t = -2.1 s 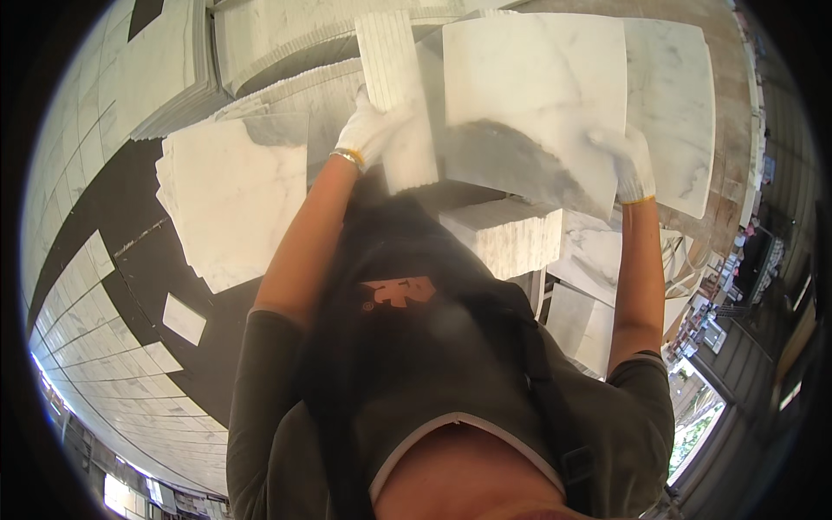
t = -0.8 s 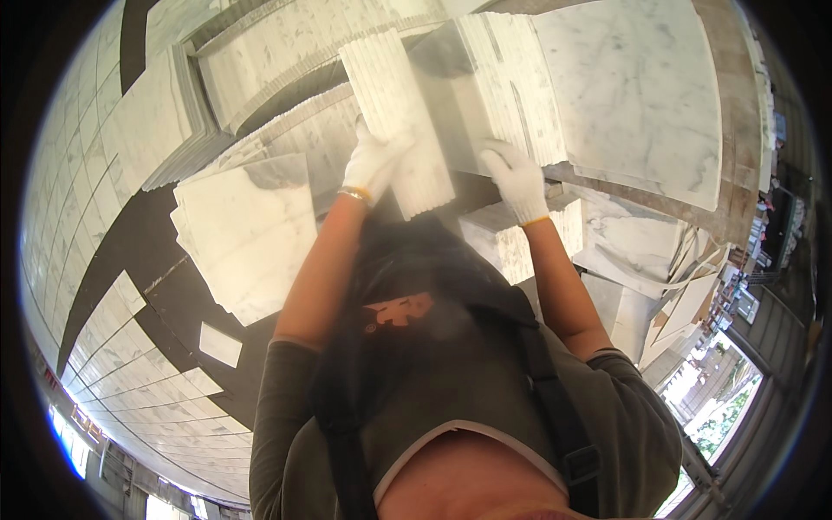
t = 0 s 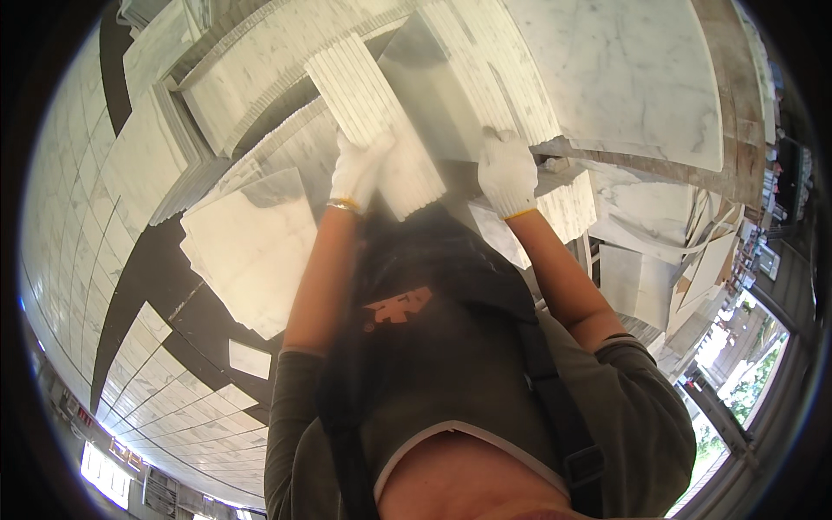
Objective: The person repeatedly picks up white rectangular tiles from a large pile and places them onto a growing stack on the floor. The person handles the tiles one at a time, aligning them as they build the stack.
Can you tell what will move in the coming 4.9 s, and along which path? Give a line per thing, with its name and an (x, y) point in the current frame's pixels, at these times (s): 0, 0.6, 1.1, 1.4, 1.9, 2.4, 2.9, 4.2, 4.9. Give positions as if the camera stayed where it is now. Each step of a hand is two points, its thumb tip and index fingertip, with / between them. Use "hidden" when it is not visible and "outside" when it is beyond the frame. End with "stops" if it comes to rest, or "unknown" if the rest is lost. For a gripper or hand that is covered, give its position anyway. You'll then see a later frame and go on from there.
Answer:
bunch of white marble tiles: (376, 125) (380, 122) (381, 121) (385, 122) (385, 118) (384, 120) (388, 119) (368, 83) (413, 103)
white marble tile with gray corner: (435, 91) (403, 111) (393, 110) (401, 109) (427, 101) (474, 90) (558, 85) (252, 258) (261, 250)
left hand: (390, 135)/(348, 130) (394, 133)/(347, 129) (396, 131)/(351, 124) (405, 132)/(364, 119) (409, 134)/(353, 128) (403, 130)/(348, 123) (401, 128)/(350, 123) (429, 93)/(391, 83) (431, 101)/(393, 88)
right hand: (487, 151)/(485, 131) (436, 138)/(440, 107) (416, 122)/(414, 107) (425, 115)/(435, 92) (423, 95)/(434, 82) (529, 81)/(517, 61) (660, 80)/(630, 41) (264, 229)/(251, 220) (363, 128)/(354, 85)

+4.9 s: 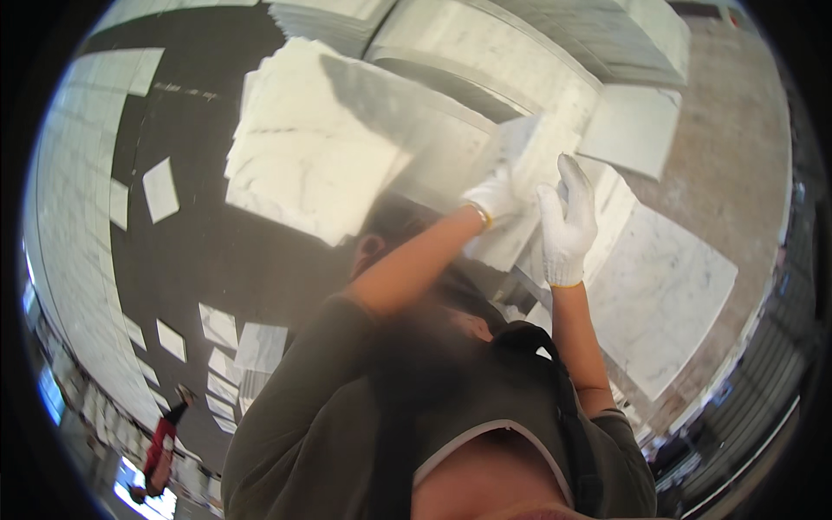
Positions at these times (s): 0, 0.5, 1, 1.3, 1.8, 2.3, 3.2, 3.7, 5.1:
bunch of white marble tiles: (523, 192) (505, 179) (502, 180) (500, 181) (504, 181) (505, 182) (520, 176) (509, 230) (514, 184)
white marble tile with thin dark vein: (594, 213) (594, 213) (594, 213) (594, 213) (594, 213) (562, 205) (674, 203) (325, 130) (329, 141)
left hand: (534, 205)/(523, 170) (511, 203)/(480, 157) (515, 199)/(484, 146) (514, 199)/(482, 150) (514, 200)/(485, 149) (516, 203)/(484, 151) (526, 201)/(500, 148) (529, 194)/(512, 168) (525, 199)/(503, 160)
right hand: (538, 188)/(559, 162) (493, 227)/(518, 203) (544, 270)/(560, 251) (543, 267)/(557, 250) (548, 256)/(554, 248) (532, 217)/(541, 217) (743, 291)/(751, 250) (408, 111)/(398, 98) (579, 268)/(589, 254)

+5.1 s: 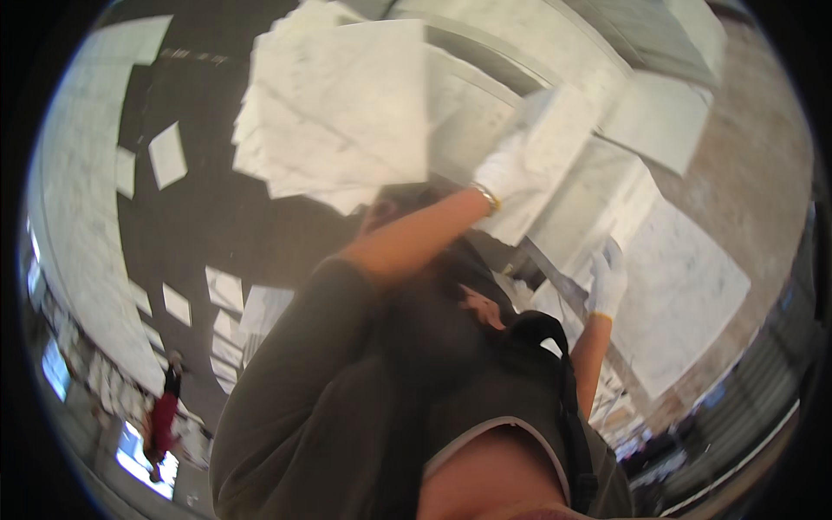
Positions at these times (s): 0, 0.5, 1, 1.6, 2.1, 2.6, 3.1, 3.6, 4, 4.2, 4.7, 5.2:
bunch of white marble tiles: (538, 162) (533, 161) (532, 162) (532, 162) (541, 161) (521, 210) (557, 129) (550, 161) (534, 160) stops
white marble tile with long vein and specks: (585, 208) (585, 208) (585, 208) (569, 186) (624, 242) (641, 143) (347, 114) (356, 115) stops
left hand: (548, 179)/(528, 136) (538, 182)/(509, 127) (542, 181)/(513, 128) (538, 181)/(510, 122) (562, 184)/(522, 123) (549, 159)/(542, 131) (551, 168)/(539, 143) (545, 173)/(530, 144) (546, 181)/(523, 124) (538, 179)/(510, 123) stops
right hand: (596, 254)/(606, 241) (572, 244)/(591, 231) (573, 241)/(580, 236) (553, 192)/(563, 191) (647, 280)/(654, 260) (717, 246)/(724, 198) (402, 100)/(393, 79) (463, 91)/(458, 81) (602, 230)/(607, 221) (583, 244)/(597, 233) (573, 236)/(590, 233) (581, 238)/(587, 236)

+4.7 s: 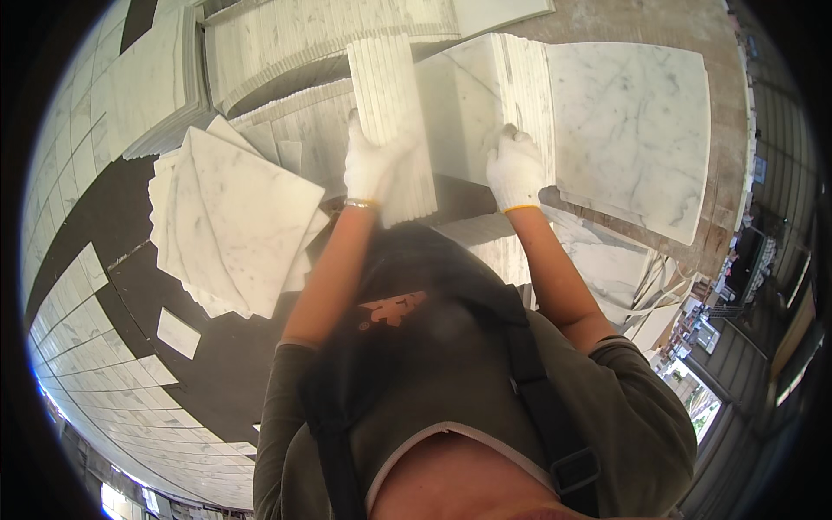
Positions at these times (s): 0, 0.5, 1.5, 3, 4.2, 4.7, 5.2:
bunch of white marble tiles: (393, 127) (393, 127) (398, 123) (398, 125) (405, 112) (406, 114) (394, 127)
white marble tile with diagonal corner vein: (462, 110) (462, 110) (464, 122) (540, 113) (247, 204) stops
left hand: (412, 138)/(354, 115) (412, 139)/(354, 115) (421, 136)/(368, 110) (415, 136)/(357, 111) (421, 115)/(412, 111) (430, 127)/(375, 103) (412, 137)/(355, 111)
right hand: (495, 151)/(509, 135) (502, 148)/(508, 141) (491, 148)/(486, 128) (595, 123)/(585, 100) (250, 174)/(246, 161) (453, 81)/(454, 62) (500, 154)/(504, 129)

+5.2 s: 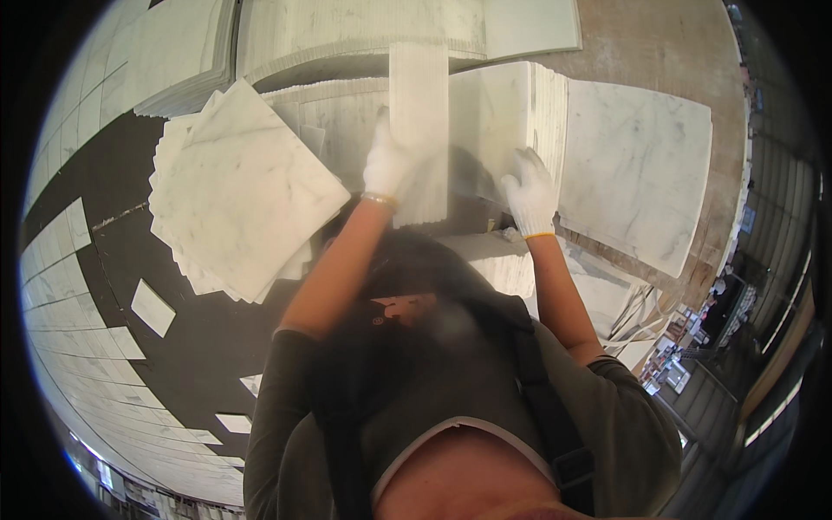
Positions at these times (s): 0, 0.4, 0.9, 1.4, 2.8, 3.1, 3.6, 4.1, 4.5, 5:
bunch of white marble tiles: (419, 133) (417, 132) (417, 133) (417, 133) hidden (447, 176) (435, 119) (419, 132) stops
white marble tile with rounded gray patch: (489, 133) (489, 133) (489, 133) (482, 137) (390, 98) (246, 192) (239, 200) (247, 196) stops
left hand: (435, 144)/(383, 110) (432, 146)/(380, 115) (435, 144)/(385, 113) (437, 143)/(384, 114) (442, 136)/(407, 112) (438, 134)/(417, 121) (431, 134)/(428, 135) (433, 145)/(381, 112) stops
right hand: (512, 175)/(519, 151) (515, 172)/(512, 151) (518, 163)/(522, 136) (502, 154)/(514, 135) (531, 72)/(508, 34) (270, 151)/(258, 134) (277, 144)/(269, 131) (521, 176)/(529, 156) (521, 173)/(533, 149) (512, 168)/(527, 151)

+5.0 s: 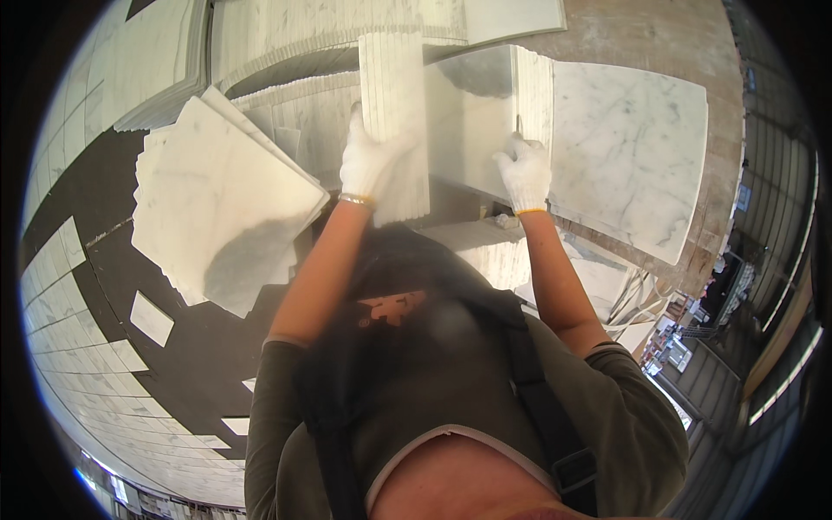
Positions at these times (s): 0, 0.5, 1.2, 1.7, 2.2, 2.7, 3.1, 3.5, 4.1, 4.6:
bunch of white marble tiles: (395, 126) (397, 126) (400, 122) (407, 125) (413, 128) (404, 122) stops
white marble tile with gray corner band: (471, 120) (462, 121) (589, 98) (199, 220) (219, 204) stops
left hand: (413, 135)/(360, 108) (410, 139)/(355, 107) (413, 131)/(372, 105) (413, 137)/(391, 117) (419, 119)/(382, 97) (427, 136)/(373, 101) (415, 134)/(362, 105) (414, 139)/(362, 109) (419, 139)/(365, 107) (416, 139)/(364, 114)
right hand: (498, 156)/(512, 138) (473, 116)/(483, 112) (700, 161)/(695, 107) (246, 142)/(227, 119) (230, 136)/(231, 122) (523, 112)/(524, 96) (534, 170)/(542, 149) (519, 176)/(521, 149) (507, 174)/(500, 158) (524, 166)/(521, 138)

